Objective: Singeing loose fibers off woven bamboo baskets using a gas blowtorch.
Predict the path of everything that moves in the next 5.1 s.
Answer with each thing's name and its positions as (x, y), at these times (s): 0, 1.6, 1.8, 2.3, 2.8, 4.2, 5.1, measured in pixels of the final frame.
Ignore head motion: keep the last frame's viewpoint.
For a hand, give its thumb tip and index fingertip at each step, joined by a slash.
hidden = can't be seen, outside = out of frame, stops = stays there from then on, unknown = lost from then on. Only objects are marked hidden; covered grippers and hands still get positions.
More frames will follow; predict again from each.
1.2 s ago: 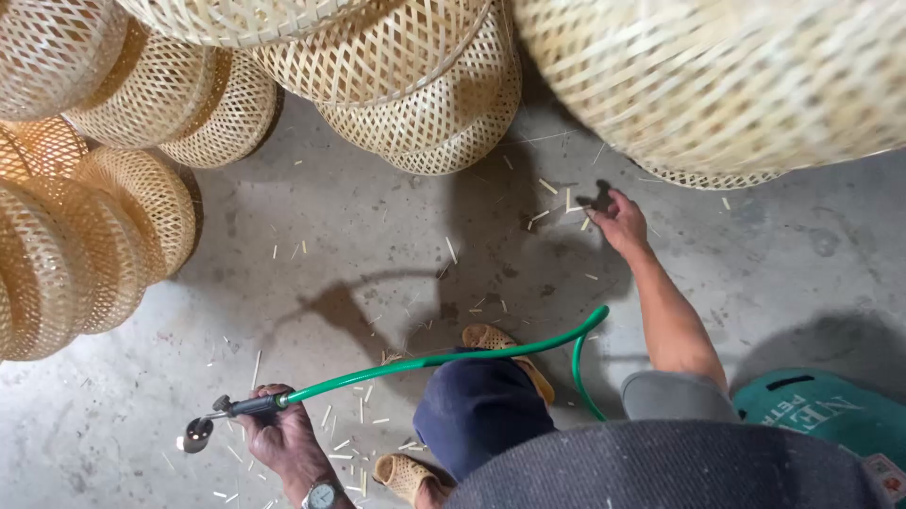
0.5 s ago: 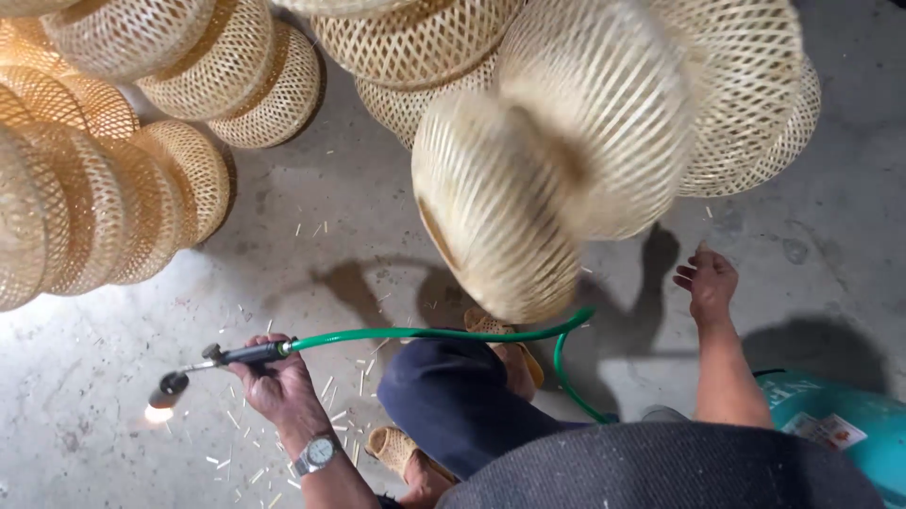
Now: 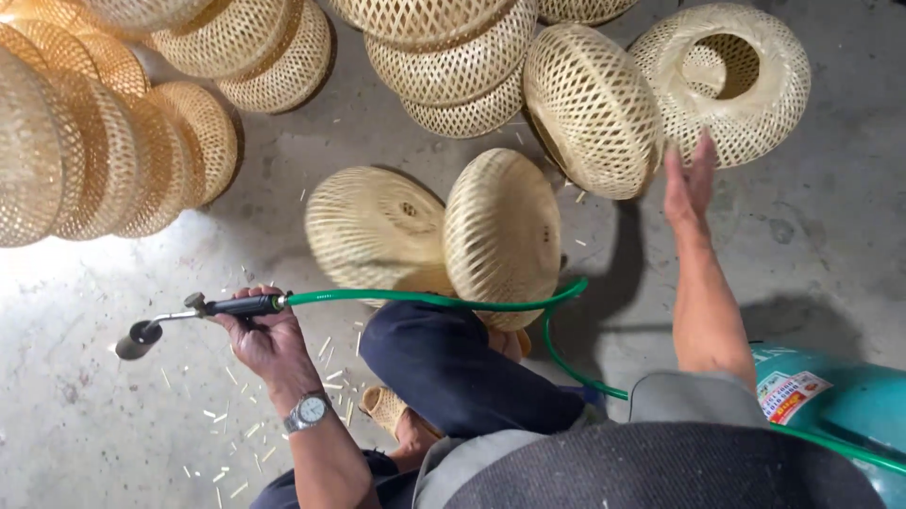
gas blowtorch with green hose: (205, 308) (272, 328) (272, 332) (266, 332) (225, 329) (354, 128) (501, 137)
round woven bamboo basket: (721, 85) hidden (752, 112) (798, 146) (457, 162) (416, 238) (406, 254)
left hand: (210, 318)/(233, 300) (276, 337)/(291, 319) (278, 340)/(292, 321) (275, 334)/(288, 311) (244, 330)/(254, 304) (444, 249)/(427, 227) (492, 266)/(474, 261)

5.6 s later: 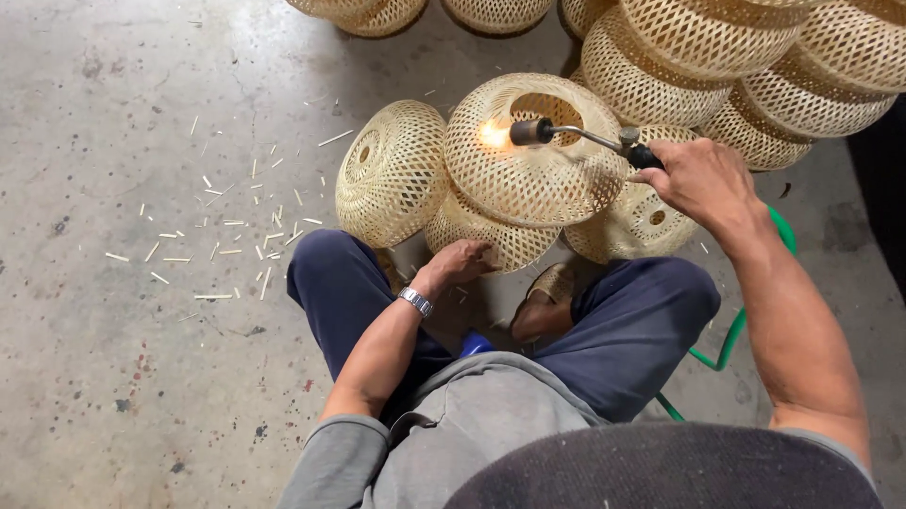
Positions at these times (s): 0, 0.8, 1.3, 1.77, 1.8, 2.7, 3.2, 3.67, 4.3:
gas blowtorch with green hose: (626, 150) (602, 119) (611, 106) (644, 103) (647, 103) (692, 139) (708, 172) (717, 204) (682, 202)
left hand: (498, 269)/(491, 249) (487, 275)/(482, 249) (482, 277)/(481, 252) (483, 274)/(478, 247) (481, 271)/(477, 244) (402, 186)/(390, 165) (404, 191)/(393, 170) stops
right hand: (635, 177)/(651, 164) (612, 142)/(632, 135) (619, 134)/(652, 129) (644, 126)/(677, 124) (646, 127)/(679, 124) (691, 167)/(716, 156) (713, 194)/(733, 182) (720, 235)/(741, 208) (688, 232)/(697, 205)

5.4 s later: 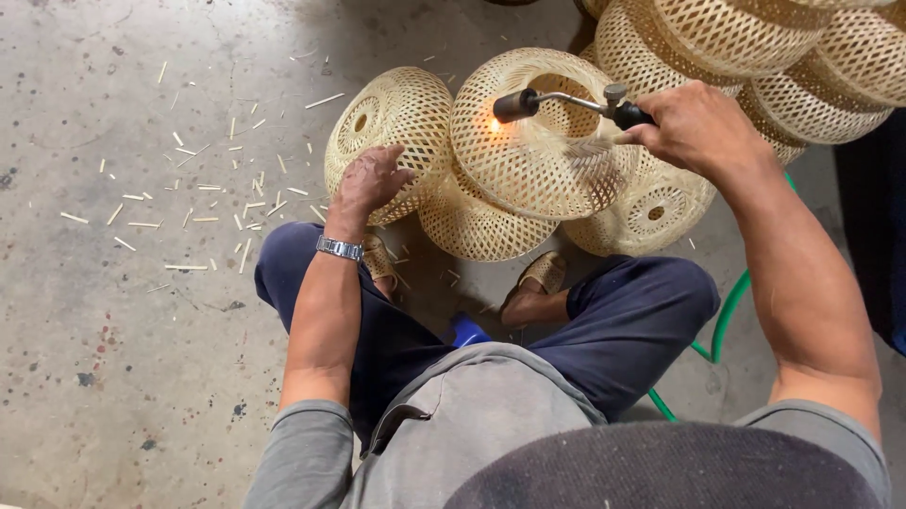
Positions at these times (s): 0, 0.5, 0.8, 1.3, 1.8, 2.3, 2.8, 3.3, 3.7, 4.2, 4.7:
gas blowtorch with green hose: (612, 110) (607, 68) (640, 45) (679, 123) (675, 167) (613, 141) (552, 82) (558, 60) (560, 36) (554, 31) (549, 72)
round woven bamboo basket: (544, 133) (544, 133) (544, 133) (517, 133) (500, 134) (472, 99) (447, 37) (470, 26) (452, 11) (456, 8) (493, 31)
left hand: (410, 173)/(401, 149) (410, 177)/(401, 158) (408, 173)/(402, 156) (498, 164)/(498, 130) (510, 189)/(504, 147) (512, 187)/(516, 142) (505, 155)/(505, 129) (472, 150)/(466, 134) (466, 138)/(460, 120) (485, 123)/(476, 112) (456, 117)/(449, 116)
right hand: (620, 139)/(639, 128) (613, 95)/(638, 89) (636, 75)/(671, 68) (680, 153)/(704, 149) (669, 188)/(688, 191) (610, 170)/(637, 147) (581, 103)/(588, 112) (589, 72)/(590, 80) (583, 81)/(583, 87) (584, 67)/(589, 47) (587, 97)/(591, 91)

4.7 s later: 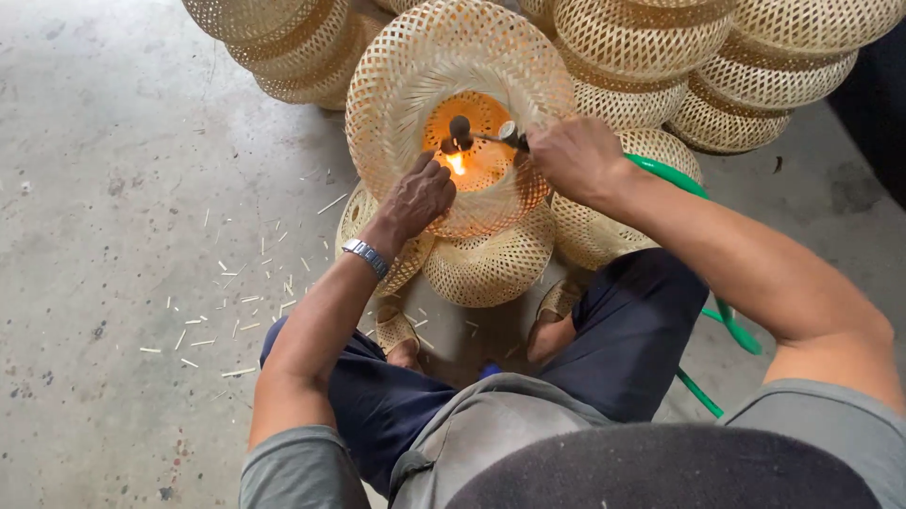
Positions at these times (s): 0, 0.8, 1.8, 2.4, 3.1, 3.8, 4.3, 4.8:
gas blowtorch with green hose: (510, 139) (530, 166) (528, 145) (533, 149) (510, 163) (482, 139) (486, 117) (490, 135)
round woven bamboo basket: (460, 119) (477, 120) (517, 128) (478, 165) (435, 203) (408, 123) (391, 104) (404, 104)
left hand: (446, 193)/(441, 194) (446, 195)/(441, 199) (458, 212)/(451, 204) (509, 238)/(493, 205) (513, 211)/(494, 218) (459, 223)/(451, 212) (429, 199)/(428, 188) (428, 206)/(447, 186)
right hand: (548, 149)/(551, 143) (559, 167)/(566, 159) (542, 174)/(559, 157) (546, 175)/(560, 153) (542, 172)/(538, 147) (514, 146)/(515, 150) (517, 139)/(524, 134) (526, 140)/(523, 126)

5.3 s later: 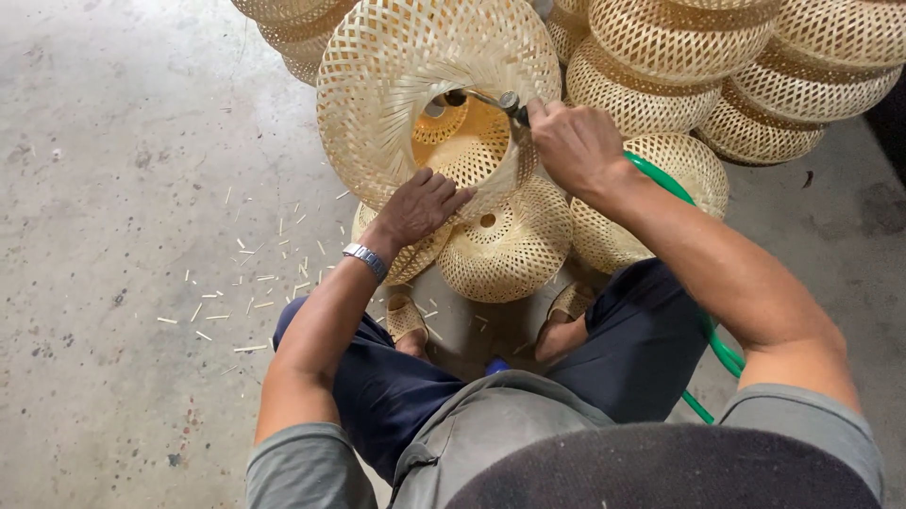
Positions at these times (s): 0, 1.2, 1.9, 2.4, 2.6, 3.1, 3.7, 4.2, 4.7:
gas blowtorch with green hose: (511, 109) (514, 99) (529, 171) (541, 130) (580, 158) (595, 201) (565, 203) (549, 204) (531, 200)
round woven bamboo basket: (437, 102) (468, 108) (471, 101) (464, 101) (417, 91) (371, 137) (318, 94) (293, 91) (255, 81)
left hand: (449, 204)/(470, 186) (480, 202)/(499, 188) (483, 203)/(495, 192) (472, 204)/(496, 188) (444, 189)/(463, 169) (306, 93)/(348, 83) (267, 108)/(285, 92) (220, 109)/(241, 80) (215, 118)/(224, 97)
right hand: (548, 123)/(547, 115) (544, 125)/(542, 90) (548, 186)/(554, 169) (551, 158)/(552, 132) (593, 182)/(596, 154) (603, 229)/(609, 209) (570, 231)/(579, 212) (556, 223)/(563, 201) (540, 221)/(546, 198)

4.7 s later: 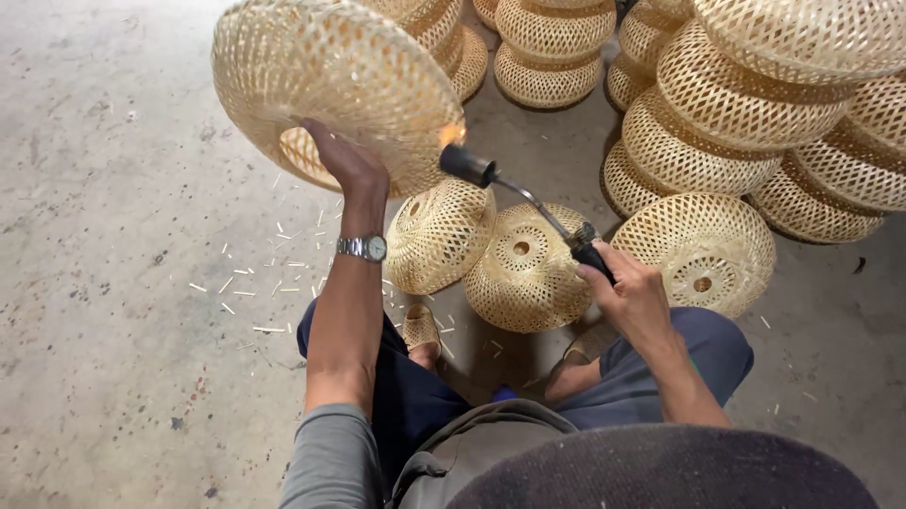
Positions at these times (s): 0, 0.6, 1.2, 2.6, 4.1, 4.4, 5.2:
gas blowtorch with green hose: (578, 245) (571, 253) (599, 245) (587, 251) (559, 227) stops
round woven bamboo basket: (338, 96) (350, 140) (332, 89) (330, 99) (310, 95) (302, 117) (322, 110)
left hand: (299, 122)/(306, 105) (292, 128)/(314, 104) (259, 122)/(297, 89) (255, 132)/(281, 95) (254, 143)/(274, 115) (255, 150)/(271, 122) (228, 143)/(279, 134)
right hand: (583, 266)/(591, 245) (581, 273)/(589, 250) (600, 268)/(605, 248) (592, 273)/(598, 250) (562, 252)/(568, 229) stops

